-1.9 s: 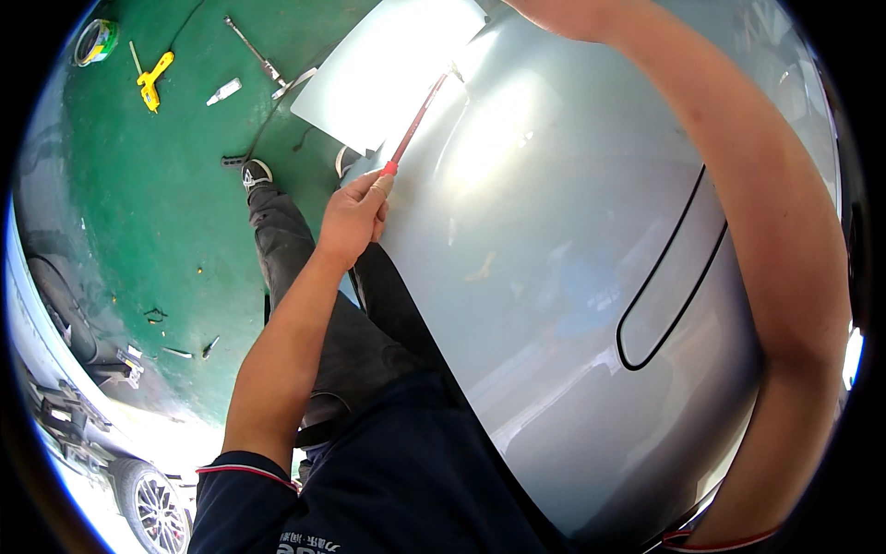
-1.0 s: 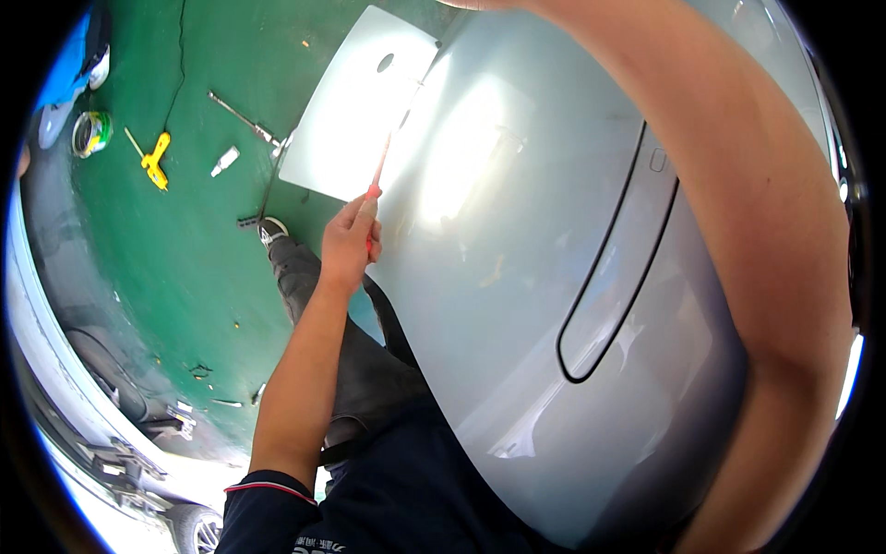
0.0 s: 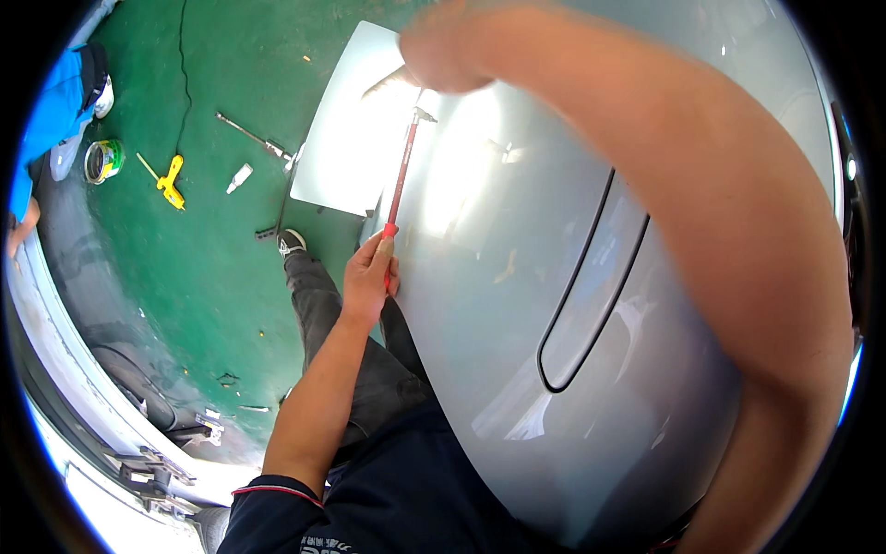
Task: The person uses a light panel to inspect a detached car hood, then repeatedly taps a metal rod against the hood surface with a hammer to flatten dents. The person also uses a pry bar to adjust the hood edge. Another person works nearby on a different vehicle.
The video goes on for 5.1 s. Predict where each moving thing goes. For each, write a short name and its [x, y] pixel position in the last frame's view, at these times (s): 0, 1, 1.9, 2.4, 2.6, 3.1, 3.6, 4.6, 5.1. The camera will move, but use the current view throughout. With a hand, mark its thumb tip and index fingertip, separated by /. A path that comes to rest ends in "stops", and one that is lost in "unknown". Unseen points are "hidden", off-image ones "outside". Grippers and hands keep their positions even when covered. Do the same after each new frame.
flat wooden stick: [396, 79] hidden [401, 85] [371, 53] [354, 15] [353, 45] [398, 87] [318, 29] [345, 23]
left hand: [390, 240]/[398, 232] [387, 251]/[395, 242] [388, 221]/[399, 217] [390, 222]/[398, 218] [391, 224]/[398, 219] [387, 231]/[395, 225] stops

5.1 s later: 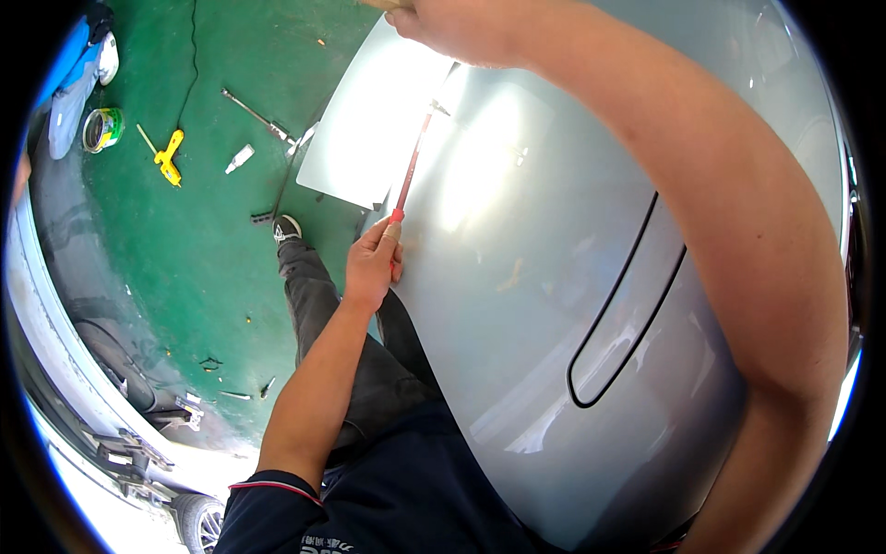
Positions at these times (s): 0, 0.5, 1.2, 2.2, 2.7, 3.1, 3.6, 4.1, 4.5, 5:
red-handled metal hammer: [411, 168] [411, 168] [420, 157] [420, 155] [414, 149] [415, 156] [414, 168] [415, 170] [411, 172] [409, 176]
flat wooden stick: [385, 4] [363, 8] hidden [417, 48] [427, 48] [425, 52] [386, 8] [398, 7] [408, 6] [377, 34]
left hand: [395, 224]/[402, 219] [396, 229]/[404, 222] [403, 215]/[409, 211] [402, 214]/[407, 208] [409, 206]/[415, 200] [402, 217]/[408, 210] [398, 227]/[404, 219] [398, 230]/[404, 220] [396, 234]/[403, 224] [394, 237]/[400, 227]
right hand: [427, 19]/[441, 12] [466, 42]/[462, 41] [445, 7]/outside [460, 48]/[471, 35] [475, 40]/[499, 38] [463, 45]/[488, 37] [437, 33]/[456, 27] [433, 20]/[460, 14] [433, 35]/[453, 36] [443, 57]/[467, 43]

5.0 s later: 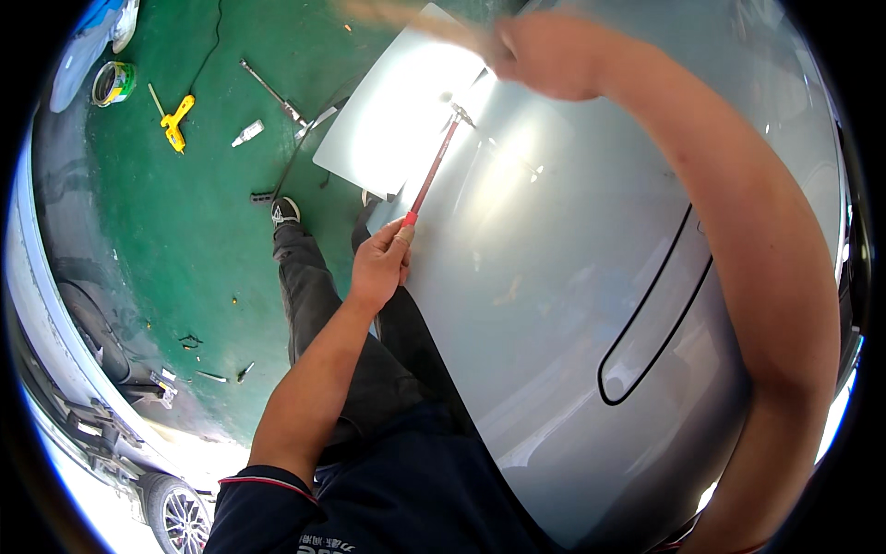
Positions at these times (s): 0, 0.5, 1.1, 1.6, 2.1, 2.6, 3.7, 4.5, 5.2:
flat wooden stick: [436, 24] [479, 78] [483, 5] [501, 73] [468, 45] [481, 16] [459, 64] [456, 76] outside
left hand: [410, 231]/[415, 222] [413, 224]/[418, 216] [418, 218]/[423, 210] [420, 214]/[425, 207] [418, 213]/[422, 206] [406, 226]/[412, 217] [413, 222]/[418, 215] [404, 225]/[410, 219] [403, 220]/[409, 214]
right hand: [498, 59]/[520, 50] [516, 78]/[534, 65] [494, 35]/[517, 39] [519, 72]/[534, 58] [514, 60]/[539, 56] [490, 21]/[515, 18] [505, 73]/[529, 69] [485, 53]/[483, 49] [470, 34]/[469, 32]

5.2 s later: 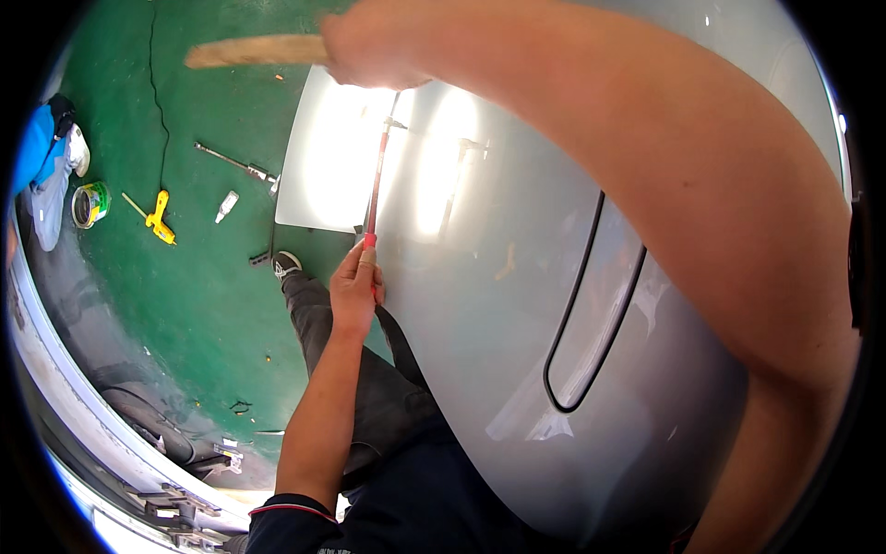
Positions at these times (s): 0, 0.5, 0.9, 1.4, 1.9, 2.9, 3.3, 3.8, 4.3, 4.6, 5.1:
flat wooden stick: [274, 50] [366, 103] [361, 109] [305, 77] [244, 48] [330, 87] [276, 48] [261, 59] [364, 91] [328, 84] [340, 88]
right hand: [352, 56]/[356, 52] [366, 69]/[371, 64] [347, 62]/[354, 59] [351, 59]/[344, 45] [350, 48]/[332, 46] [383, 82]/[373, 70] [347, 47]/[354, 37] [386, 70]/[390, 63] [418, 77]/[426, 66] [367, 68]/[383, 59] [356, 67]/[361, 62]

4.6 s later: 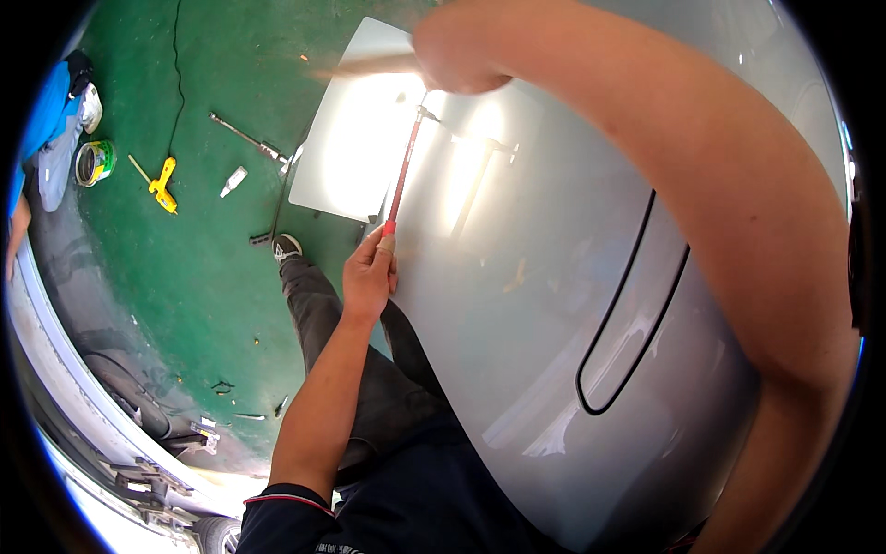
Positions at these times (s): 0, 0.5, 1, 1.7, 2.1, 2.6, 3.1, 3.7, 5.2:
red-handled metal hammer: [403, 169] [399, 170] [406, 169] [406, 161] [405, 160] [402, 175] [395, 176] [393, 192] [407, 161]
flat wooden stick: [377, 65] [387, 72] [308, 21] [342, 30] [328, 23] [378, 71] [383, 78] [404, 104] [395, 49]
right hand: [422, 56]/[435, 51] [408, 54]/[410, 50] [407, 42]/[405, 31] [427, 53]/[434, 42] [410, 43]/[422, 31] [420, 58]/[434, 49] [412, 54]/[420, 50] [406, 61]/[414, 58] [467, 59]/[460, 50]

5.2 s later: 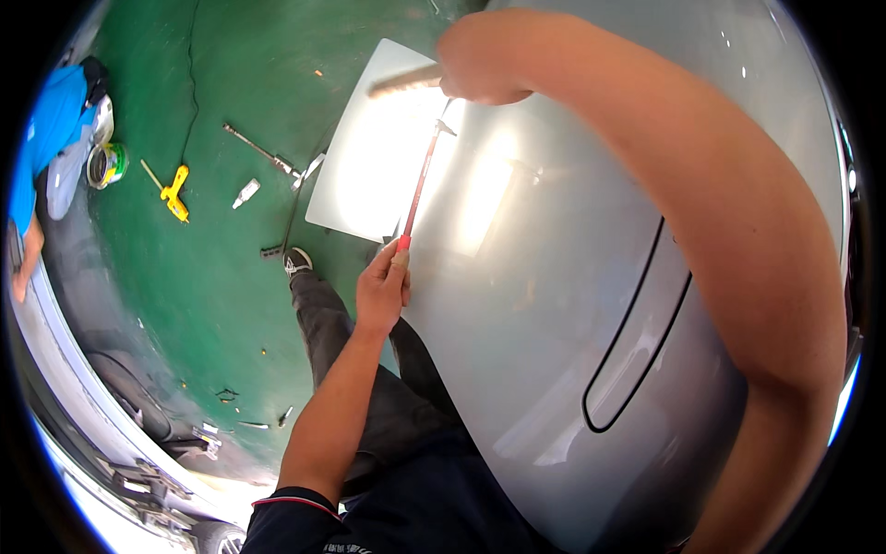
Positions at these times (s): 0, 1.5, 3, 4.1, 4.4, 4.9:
red-handled metal hammer: [419, 187] [296, 338] [251, 356] [291, 349] [297, 349] [307, 344]
flat wooden stick: [413, 80] [296, 368] [247, 387] [293, 377] [301, 381] [312, 381]
white LED light panel: [377, 143] [377, 143] [300, 323] [233, 96] outside outside
left hand: [403, 255]/[406, 243] [314, 366]/[316, 363] [261, 382]/[268, 383] [307, 374]/[313, 372] [318, 378]/[321, 376] [328, 377]/[333, 376]
right hand: [482, 93]/[475, 83] [330, 174]/[311, 164] [313, 348]/[309, 344] [205, 63]/[215, 53] outside outside

